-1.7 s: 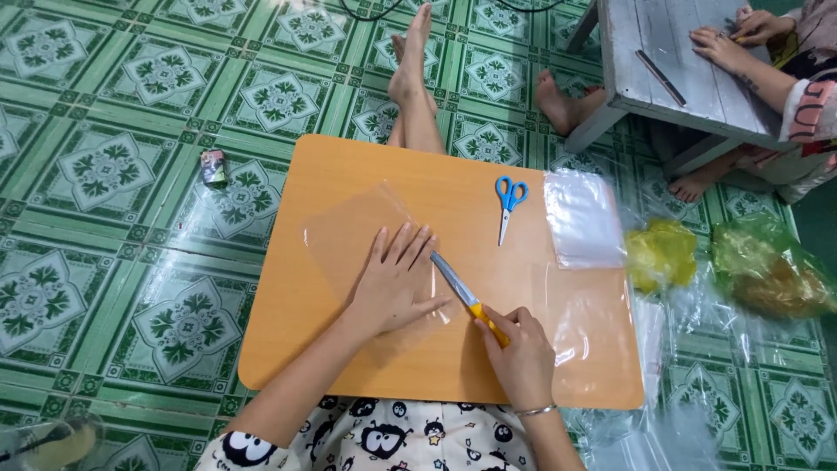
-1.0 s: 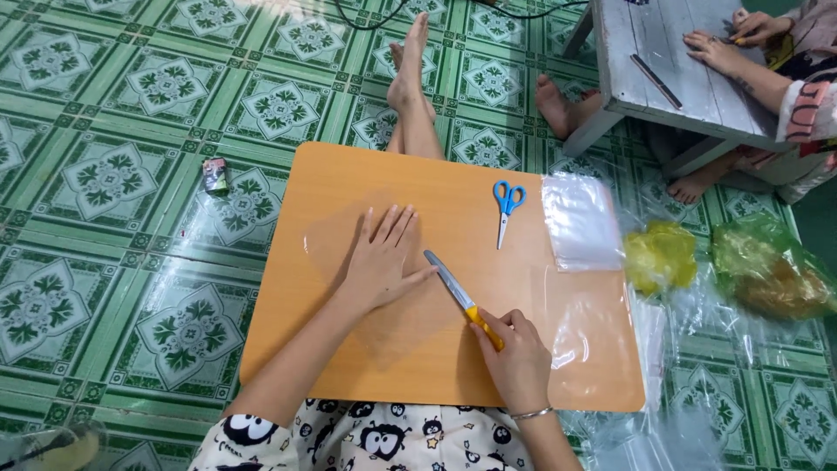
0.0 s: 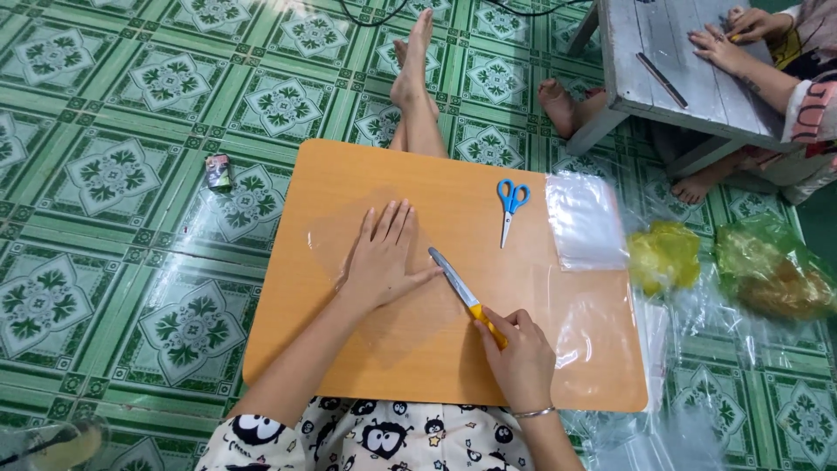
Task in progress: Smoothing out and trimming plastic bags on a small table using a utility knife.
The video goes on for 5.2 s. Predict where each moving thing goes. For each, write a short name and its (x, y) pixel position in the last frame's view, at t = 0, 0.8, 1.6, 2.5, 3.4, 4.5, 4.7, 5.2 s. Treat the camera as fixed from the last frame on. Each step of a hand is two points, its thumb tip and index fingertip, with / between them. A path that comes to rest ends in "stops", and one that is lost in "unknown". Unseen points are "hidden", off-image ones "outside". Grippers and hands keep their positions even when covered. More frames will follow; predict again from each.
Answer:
yellow-handled knife: (468, 298) (449, 272) (470, 257) (485, 257) (459, 250) (421, 224) (416, 218) (437, 195)
right hand: (482, 325)/(488, 312) (461, 297)/(469, 287) (474, 283)/(480, 278) (508, 274)/(507, 259) (473, 268)/(473, 254) (432, 247)/(441, 237) (427, 239)/(435, 229) (439, 224)/(452, 214)

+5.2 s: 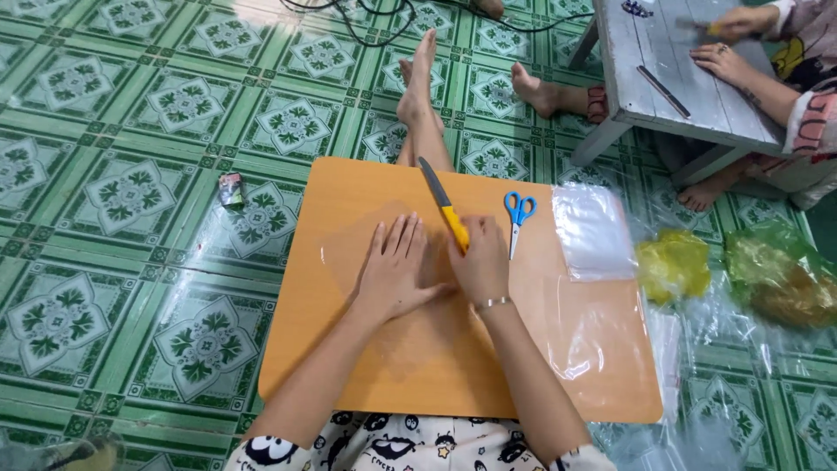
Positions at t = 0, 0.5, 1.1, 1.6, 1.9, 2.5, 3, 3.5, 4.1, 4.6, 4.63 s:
clear plastic bag: (395, 289) (388, 286) (362, 239) (365, 246) (362, 244) (350, 225) (352, 224) (344, 233) stops
clear plastic bag: (602, 343) (602, 343) (602, 343) (602, 343) (602, 343) (602, 343) (602, 343) (602, 343) (611, 340) (649, 357) (624, 345)
left hand: (448, 291)/(419, 224) (446, 294)/(418, 223) (337, 205)/(313, 166) (319, 202)/(304, 221) (342, 228)/(313, 212) (337, 193)/(327, 161) (383, 222)/(367, 195) (395, 231)/(381, 193) (402, 238)/(408, 209) (513, 365)/(493, 281) (513, 366)/(497, 285)
right hand: (449, 236)/(461, 225) (429, 253)/(442, 241) (402, 208)/(405, 210) (421, 227)/(421, 232) (418, 235)/(419, 235) (397, 211)/(398, 216) (396, 214)/(398, 214) (640, 326)/(678, 330) (650, 345)/(647, 348) (610, 389)/(608, 373) (613, 392)/(610, 377)

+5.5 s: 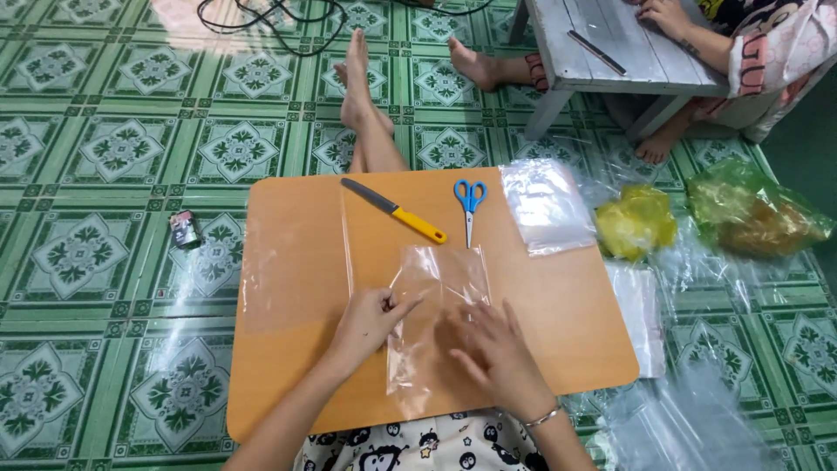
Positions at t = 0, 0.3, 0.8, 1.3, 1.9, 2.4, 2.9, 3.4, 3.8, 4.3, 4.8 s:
left hand: (417, 303)/(393, 327) (399, 296)/(398, 290) (408, 285)/(414, 276) (398, 290)/(390, 255) (408, 315)/(403, 270) (407, 314)/(396, 269) (360, 281)/(344, 240) (353, 279)/(342, 239) (379, 291)/(380, 257) (410, 324)/(418, 285) (408, 324)/(417, 284)
right hand: (454, 354)/(447, 315) (436, 367)/(442, 317) (450, 362)/(453, 314) (463, 355)/(461, 312) (429, 361)/(436, 303) (422, 360)/(430, 300) (424, 362)/(430, 302) (423, 361)/(430, 302) (423, 360)/(429, 301) (421, 362)/(430, 301) (479, 363)/(481, 316)

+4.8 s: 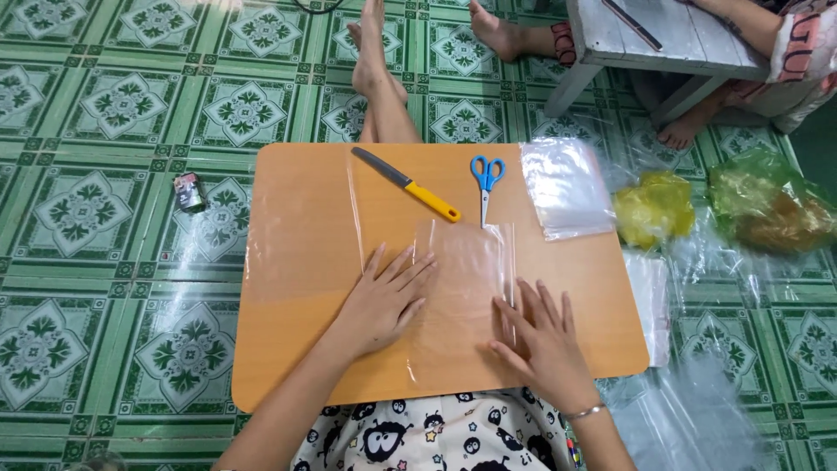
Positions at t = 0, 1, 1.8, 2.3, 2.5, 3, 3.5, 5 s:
clear plastic bag: (303, 221) (303, 221) (330, 220) (320, 225) (318, 222) (308, 218) stops
left hand: (421, 301)/(433, 261) (509, 339)/(516, 300) (374, 254)/(334, 219) (319, 238)/(288, 201) (298, 225)/(231, 183) (262, 204)/(251, 194) (261, 193)/(233, 171) (500, 273)/(510, 237)
right hand: (491, 346)/(497, 298) (513, 347)/(521, 311) (512, 348)/(515, 307) (513, 348)/(515, 309) (512, 348)/(515, 309) stops

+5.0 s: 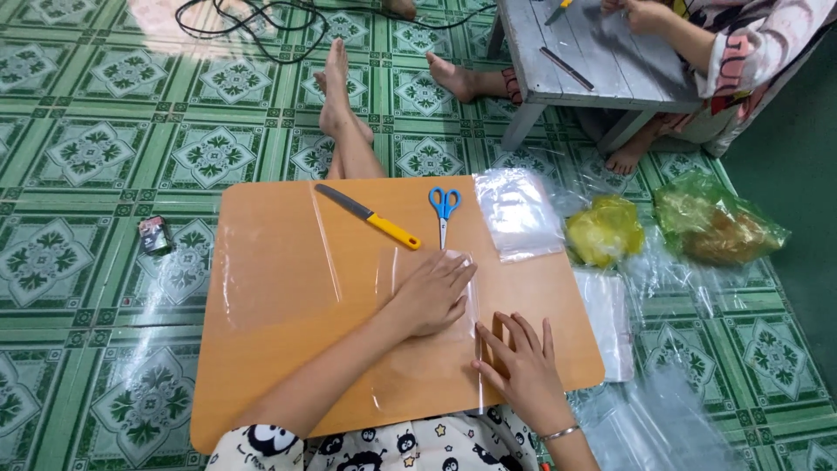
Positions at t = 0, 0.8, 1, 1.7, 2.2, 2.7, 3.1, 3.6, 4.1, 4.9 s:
yellow-handled knife: (369, 216) (369, 216) (369, 216) (369, 216) (369, 216) (369, 216) (369, 216) (369, 216) (369, 216) (441, 175)
blue-handled scissors: (443, 215) (443, 215) (443, 215) (443, 215) (443, 215) (443, 215) (443, 215) (443, 215) (443, 215) (445, 196)
left hand: (464, 298)/(470, 264) (482, 323)/(473, 255) (483, 331)/(474, 254) (479, 341)/(472, 253) (478, 341)/(473, 253) (480, 348)/(471, 259) (474, 353)/(473, 255) (481, 341)/(470, 257) (482, 341)/(472, 256) (476, 337)/(468, 261)
right hand: (475, 366)/(478, 326) (480, 365)/(482, 339) (482, 373)/(480, 362) (507, 385)/(502, 353) (482, 337)/(483, 289) (478, 297)/(480, 254) (493, 361)/(484, 329) (494, 393)/(485, 358) (506, 436)/(491, 421) (443, 191)/(451, 195)

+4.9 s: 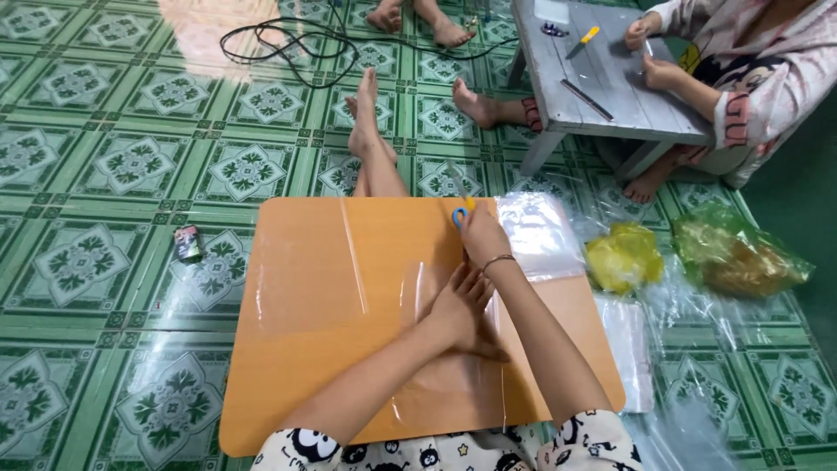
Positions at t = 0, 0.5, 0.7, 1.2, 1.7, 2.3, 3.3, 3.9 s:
yellow-handled knife: (466, 200) (447, 209) (439, 207) (617, 333) (578, 415) (545, 397) (525, 384) (531, 387)
blue-handled scissors: (468, 220) (447, 223) stops
clear plastic bag: (450, 347) (455, 354) (457, 354) (435, 328) (426, 331) (423, 329) (428, 322) (428, 321)
left hand: (499, 358)/(491, 283) (508, 371)/(494, 288) (509, 360)/(490, 280) (474, 308)/(434, 244) (466, 303)/(419, 242) (465, 305)/(418, 243) (473, 351)/(469, 296) (472, 352)/(468, 295)
right hand: (467, 215)/(474, 219) (446, 232)/(448, 214) (440, 235)/(443, 208) (625, 355)/(621, 343) (590, 443)/(587, 424) (550, 423)/(559, 409) (530, 405)/(540, 395) (535, 408)/(546, 401)

